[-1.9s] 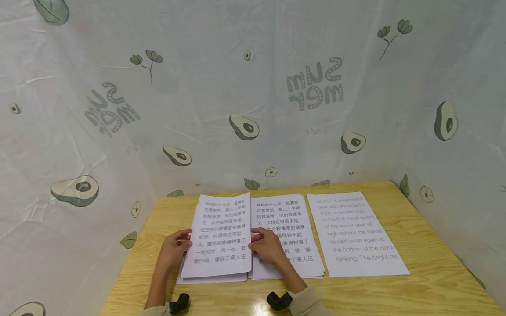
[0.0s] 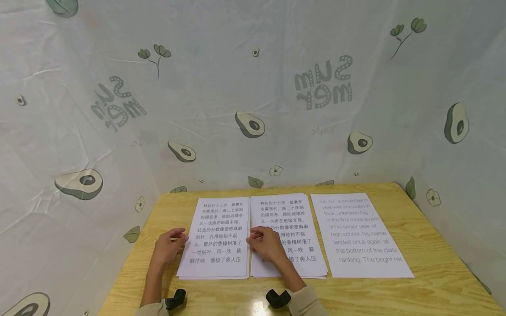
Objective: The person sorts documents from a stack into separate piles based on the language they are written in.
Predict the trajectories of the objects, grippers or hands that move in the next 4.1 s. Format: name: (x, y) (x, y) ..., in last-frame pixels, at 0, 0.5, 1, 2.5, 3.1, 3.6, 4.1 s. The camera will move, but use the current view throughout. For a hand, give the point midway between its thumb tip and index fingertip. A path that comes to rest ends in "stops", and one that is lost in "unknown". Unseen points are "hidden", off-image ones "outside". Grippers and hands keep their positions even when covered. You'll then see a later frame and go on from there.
left hand: (191, 234) (206, 230) (228, 225) (257, 228) (258, 230) stops
right hand: (253, 235) (270, 233) (298, 230) (321, 229) stops

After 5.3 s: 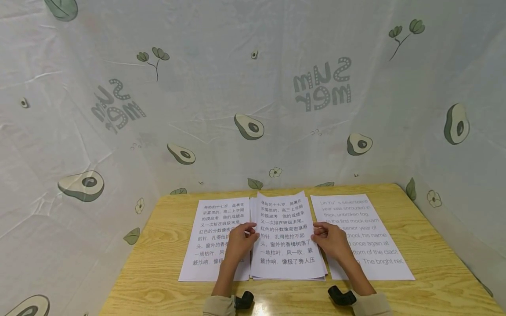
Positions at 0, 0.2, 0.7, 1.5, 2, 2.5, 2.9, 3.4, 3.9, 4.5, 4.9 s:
white sheet with Chinese text: (285, 234) (285, 233) (285, 232) (285, 232) (285, 232) (282, 232) (275, 230) (261, 232) (248, 234) (237, 235) (230, 236)
left hand: (263, 230) (262, 230) (261, 230) (261, 230) (259, 230) (257, 229) (250, 229) (236, 230) (224, 233) (213, 234) (205, 235)
right hand: (317, 231) (318, 231) (318, 231) (318, 230) (317, 230) (316, 230) (309, 227) (295, 227) (283, 231) (271, 232) (263, 233)

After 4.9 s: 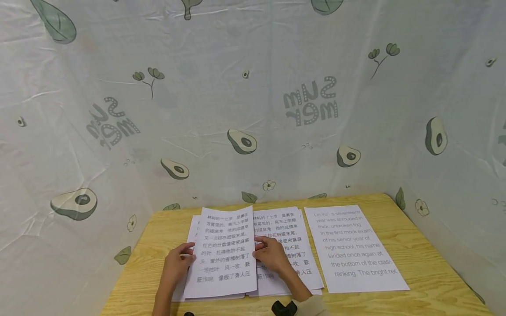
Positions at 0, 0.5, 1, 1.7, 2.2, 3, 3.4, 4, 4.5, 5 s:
white sheet with Chinese text: (225, 250) (216, 251) (212, 252) (208, 255) stops
left hand: (199, 251) (191, 251) (187, 253) (182, 255) (187, 247) (234, 237) (248, 238) (252, 239) (255, 243) (256, 241)
right hand: (258, 246) (251, 248) (246, 249) (242, 251) (257, 243) (308, 235) (314, 237) (314, 240) (311, 243) (310, 242)

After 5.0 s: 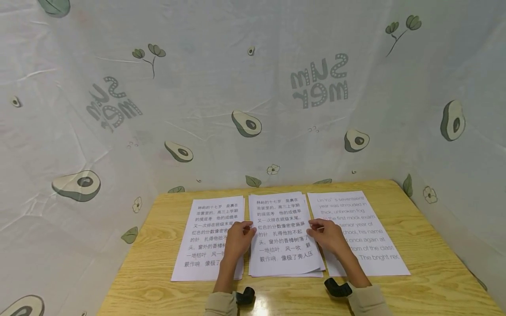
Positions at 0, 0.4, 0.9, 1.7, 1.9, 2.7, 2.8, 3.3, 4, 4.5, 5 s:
white sheet with Chinese text: (282, 233) (283, 233) (282, 233) (275, 231) (269, 230) (248, 229) (246, 230) (232, 233) (218, 236) stops
left hand: (259, 226) (262, 225) (260, 226) (251, 224) (247, 224) (224, 225) (222, 226) (209, 227) (195, 231) (193, 234) (190, 234)
right hand: (313, 228) (313, 227) (314, 228) (308, 227) (303, 227) (282, 226) (279, 226) (266, 230) (252, 232) stops

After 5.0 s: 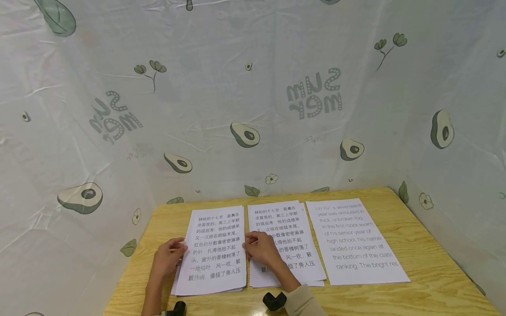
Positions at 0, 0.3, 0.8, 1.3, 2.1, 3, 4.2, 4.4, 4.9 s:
left hand: (189, 244) (191, 240) (218, 233) (247, 229) (256, 232) (257, 236) stops
right hand: (249, 241) (257, 238) (281, 233) (307, 231) (318, 234) (315, 239) stops

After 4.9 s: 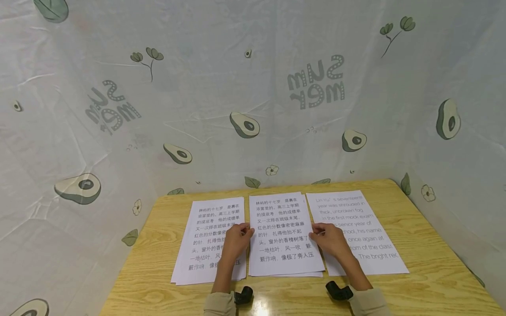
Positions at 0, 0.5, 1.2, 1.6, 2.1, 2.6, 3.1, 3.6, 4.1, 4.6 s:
white sheet with Chinese text: (282, 233) (282, 232) (282, 228) (280, 222) (279, 222) (266, 226) (248, 230) (234, 233) (224, 233) (216, 235)
left hand: (258, 229) (258, 227) (258, 226) (255, 223) (254, 222) (241, 225) (224, 228) (209, 231) (198, 233) (192, 234)
right hand: (316, 231) (315, 231) (315, 226) (315, 225) (314, 224) (301, 225) (282, 231) (268, 233) (256, 234) (249, 236)

